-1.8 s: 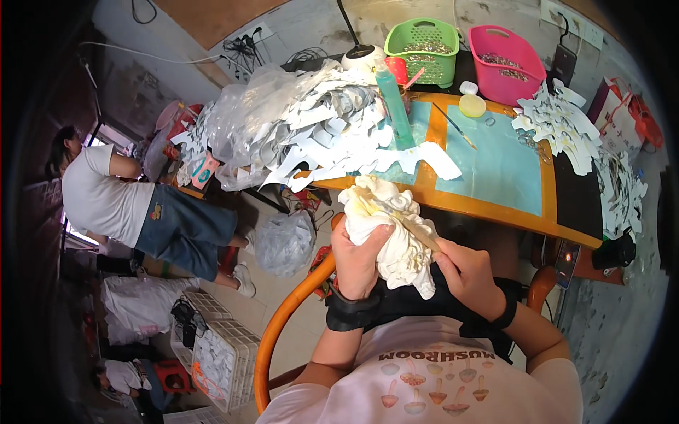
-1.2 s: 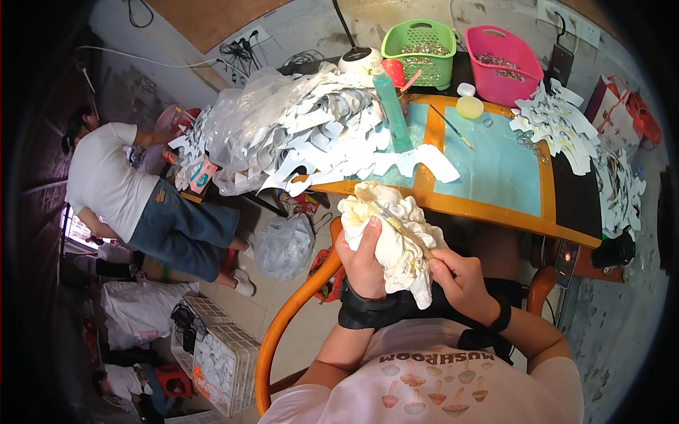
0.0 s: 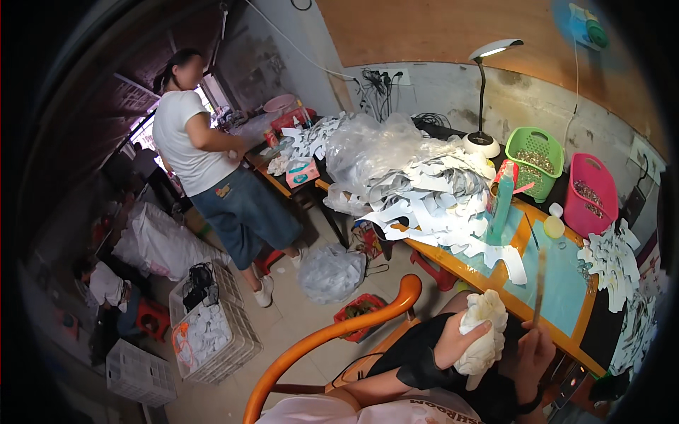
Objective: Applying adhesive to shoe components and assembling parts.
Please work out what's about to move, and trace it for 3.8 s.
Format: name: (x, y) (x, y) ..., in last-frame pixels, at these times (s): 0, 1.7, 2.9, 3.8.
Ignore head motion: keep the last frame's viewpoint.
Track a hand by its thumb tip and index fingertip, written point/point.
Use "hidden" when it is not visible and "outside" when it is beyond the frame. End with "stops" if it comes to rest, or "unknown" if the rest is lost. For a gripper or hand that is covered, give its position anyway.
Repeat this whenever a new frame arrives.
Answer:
crumpled white cloth: (483, 334) (479, 314) (492, 309) (491, 312)
glue-coated wooden brush: (539, 291) (485, 305) (499, 286) (495, 298)
left hand: (487, 326)/(491, 313) (473, 288)/(479, 283) (448, 300)/(491, 281) (479, 316)/(488, 291)
right hand: (535, 331)/(527, 328) (493, 340)/(492, 335) (505, 331)/(503, 329) (502, 340)/(503, 333)

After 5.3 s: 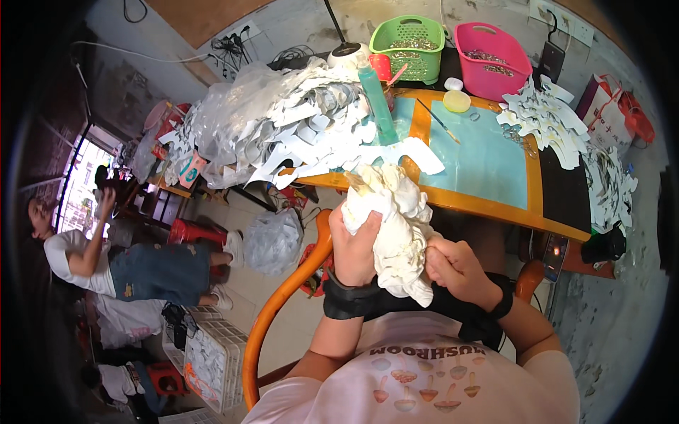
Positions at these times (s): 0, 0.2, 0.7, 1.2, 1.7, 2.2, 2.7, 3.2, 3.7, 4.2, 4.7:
crumpled white cloth: (395, 228) (394, 231) (395, 229) (395, 231) (389, 234) (396, 245) (395, 231) (392, 225) (378, 243) (381, 256) (401, 267)
glue-coated wooden brush: (387, 212) (371, 190) (395, 208) (396, 208) (395, 218) (406, 227) (417, 210) (405, 217) (400, 228) (395, 238) (508, 161)
left hand: (375, 211)/(369, 192) (374, 218)/(363, 202) (375, 216)/(376, 197) (377, 212)/(382, 199) (375, 218)/(379, 209) (386, 224)/(392, 214) (376, 226)/(377, 209) (390, 216)/(392, 198) (376, 233)/(381, 216) (372, 244)/(373, 227) (399, 256)/(401, 243)
right hand: (428, 253)/(429, 266) (428, 253)/(428, 274) (430, 247)/(429, 241) (431, 244)/(436, 238) (425, 242)/(421, 252) (425, 238)/(421, 259) (441, 226)/(438, 257) (431, 240)/(427, 248) (438, 244)/(434, 269) (426, 263)/(431, 282) (529, 195)/(501, 218)

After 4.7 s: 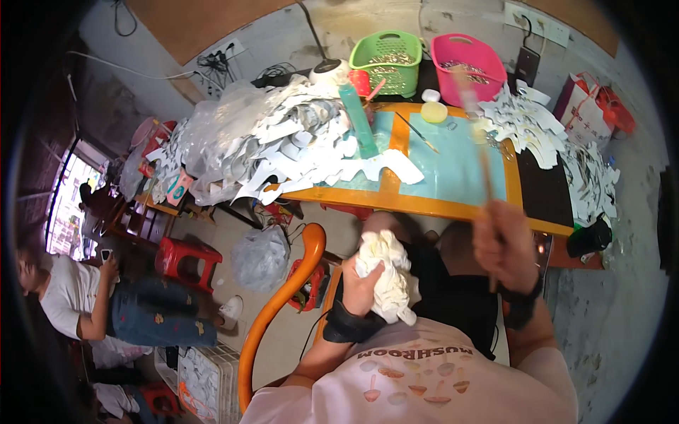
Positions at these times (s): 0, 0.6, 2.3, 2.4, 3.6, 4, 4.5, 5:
crumpled white cloth: (387, 273) (368, 239) (346, 235) (345, 235) (374, 230) (374, 227) (374, 237) (347, 253)
glue-coated wooden brush: (484, 164) (397, 208) (399, 216) (415, 211) (426, 208) (396, 240) (354, 278) (372, 241)
left hand: (385, 263)/(386, 251) (350, 239)/(346, 210) (330, 223)/(331, 205) (327, 221)/(328, 204) (388, 248)/(378, 244) (377, 230)/(375, 218) (366, 224)/(371, 214) (312, 250)/(329, 215)
right hand: (505, 194)/(480, 219) (429, 232)/(422, 258) (424, 241)/(424, 224) (430, 238)/(429, 218) (406, 255)/(420, 243) (395, 276)/(406, 266) (380, 294)/(379, 275) (404, 252)/(400, 243)

